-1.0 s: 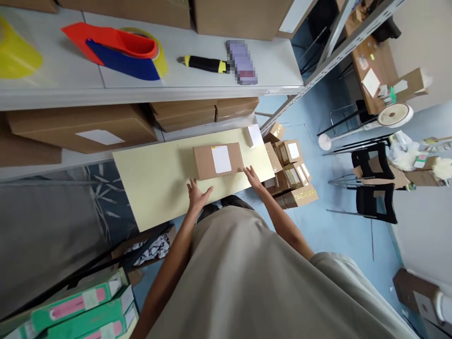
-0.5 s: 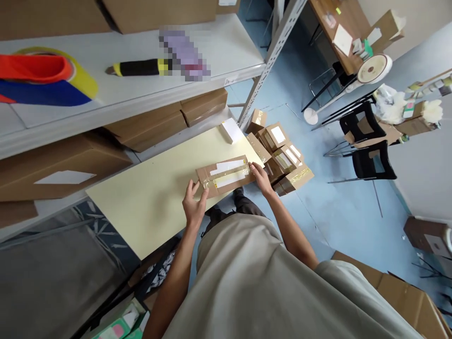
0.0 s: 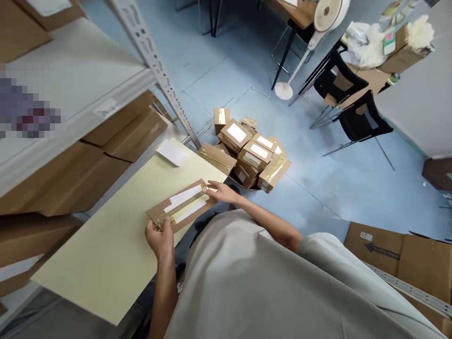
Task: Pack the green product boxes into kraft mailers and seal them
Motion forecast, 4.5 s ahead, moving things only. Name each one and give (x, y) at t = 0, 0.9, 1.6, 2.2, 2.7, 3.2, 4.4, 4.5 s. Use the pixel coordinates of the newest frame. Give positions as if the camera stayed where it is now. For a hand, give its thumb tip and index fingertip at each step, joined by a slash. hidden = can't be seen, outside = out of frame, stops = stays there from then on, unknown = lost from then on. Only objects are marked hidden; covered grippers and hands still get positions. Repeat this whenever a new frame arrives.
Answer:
sealed kraft mailer box with white labels: (182, 207) (282, 160) (275, 159) stops
left hand: (169, 216)/(157, 214) (274, 168)/(273, 168) (259, 166)/(258, 168) (185, 219)/(189, 211) outside outside outside outside
right hand: (198, 190)/(203, 181) (287, 141)/(284, 146) (280, 141)/(278, 141) (177, 219)/(176, 215) outside outside outside outside

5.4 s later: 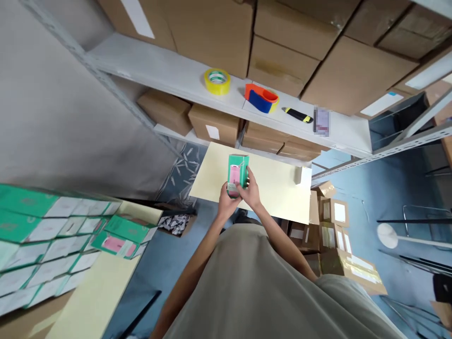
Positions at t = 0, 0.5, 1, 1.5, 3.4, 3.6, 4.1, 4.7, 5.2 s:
green product box: (237, 174) (249, 169) (245, 163) (244, 163) (239, 162) (244, 165) (239, 166) (240, 165) (234, 163)
left hand: (242, 193)/(232, 183) (248, 180)/(245, 178) (245, 176)/(237, 168) (235, 173)/(229, 168) (238, 176)/(228, 166) (234, 171)/(228, 167) (233, 175)/(230, 172) (229, 172)/(226, 170) (231, 174)/(225, 170)
right hand: (235, 183)/(246, 166) (255, 168)/(258, 157) (248, 160)/(257, 151) (244, 158)/(252, 157) (235, 159)/(249, 153) (243, 161)/(251, 156) (240, 163)/(243, 156) (237, 161)/(247, 155) (234, 160)/(246, 157)

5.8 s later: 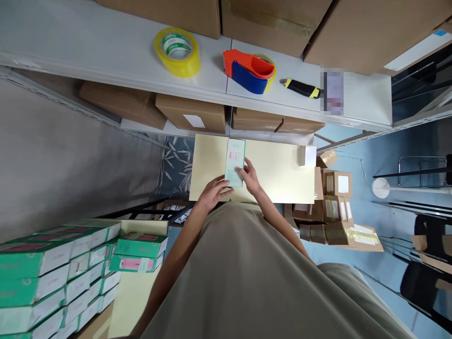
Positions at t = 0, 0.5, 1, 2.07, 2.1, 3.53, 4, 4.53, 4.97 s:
green product box: (235, 163) (234, 164) (236, 162) (237, 166) (237, 167) (207, 158) (207, 156) stops
left hand: (229, 182)/(226, 176) (238, 183)/(225, 174) (236, 183)/(230, 178) (224, 181)/(224, 177) (223, 181)/(224, 179) (208, 171)/(203, 171) (200, 169)/(200, 170) (168, 225)/(168, 223) (141, 323)/(138, 325)
right hand: (235, 166)/(240, 156) (233, 166)/(243, 156) (239, 169)/(239, 159) (244, 159)/(248, 146) (246, 157)/(247, 145) (203, 146)/(210, 142) (202, 149)/(208, 137) (177, 212)/(176, 207) (165, 309)/(168, 297)

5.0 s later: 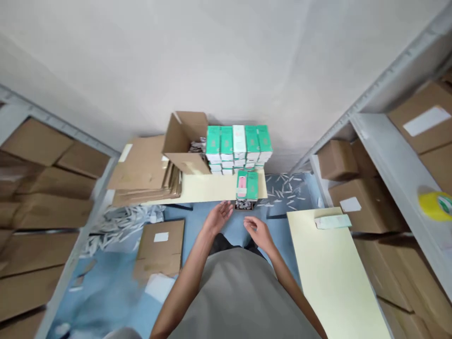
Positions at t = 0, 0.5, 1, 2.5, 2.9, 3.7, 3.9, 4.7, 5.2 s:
folding kraft mailer box: (140, 164) (140, 164) (136, 168) (286, 205) (356, 268) (377, 289) (379, 292) (386, 301) (375, 295)
left hand: (225, 204)/(224, 202) (137, 198)/(132, 200) (136, 186)/(132, 190) (259, 201)/(258, 196) (338, 246)/(328, 233) (356, 254)/(362, 256) (366, 257)/(362, 256) (364, 275)/(373, 271) (356, 294)/(361, 277)
right hand: (243, 223)/(241, 220) (162, 198)/(164, 199) (152, 187)/(155, 189) (335, 268)/(343, 261) outside/(383, 334) (372, 324)/(370, 317) outside/(373, 325) (402, 337)/(390, 327) (380, 309)/(372, 310)

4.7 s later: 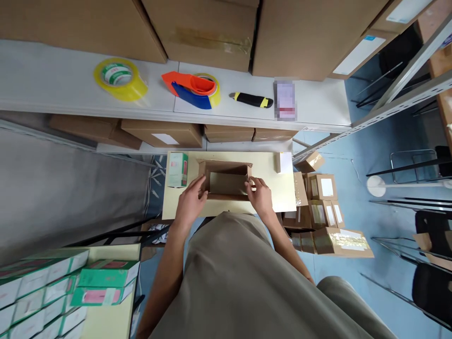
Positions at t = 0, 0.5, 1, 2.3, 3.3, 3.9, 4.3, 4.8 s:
folding kraft mailer box: (226, 181) (223, 184) (219, 182) (223, 173) (217, 189) (181, 189) stops
orange and blue tape dispenser: (192, 89) (192, 89) (192, 89) (192, 89) (192, 89) (187, 90) (196, 88) (205, 181)
left hand: (206, 191)/(207, 176) (221, 204)/(215, 185) (210, 182)/(201, 161) (211, 169)/(199, 160) (200, 181)/(202, 183) (173, 124)/(178, 115) (172, 146)/(177, 137) (199, 200)/(199, 196)
right hand: (247, 182)/(246, 180) (234, 183)/(240, 183) (245, 182)/(257, 173) (245, 167)/(252, 165) (241, 181)/(241, 182) (188, 101)/(192, 81) (187, 100)/(196, 85) (197, 196)/(206, 189)

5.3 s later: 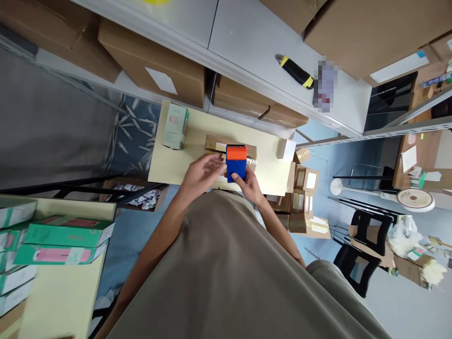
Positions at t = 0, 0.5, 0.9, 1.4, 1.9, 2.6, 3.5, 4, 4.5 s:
folding kraft mailer box: (225, 151) (225, 151) (225, 151) (225, 151) (225, 151) (225, 162) (267, 172) (272, 170) (267, 169)
orange and blue tape dispenser: (237, 162) (235, 175) (240, 179) (251, 155) (244, 156) (241, 160) (257, 165) (280, 172) (264, 170)
left hand: (226, 164)/(224, 158) (231, 157)/(226, 157) (221, 160)/(219, 162) (196, 143)/(193, 149) (194, 148)/(191, 153) (204, 153)/(199, 153) (212, 153)/(208, 153) (212, 153)/(207, 153) (207, 153)/(202, 151)
right hand: (233, 173)/(232, 167) (236, 185)/(236, 176) (240, 183)/(247, 184) (247, 161)/(257, 162) (238, 161)/(249, 161) (234, 166)/(246, 165) (249, 171)/(256, 171) (273, 177)/(280, 178) (260, 173)/(261, 171)

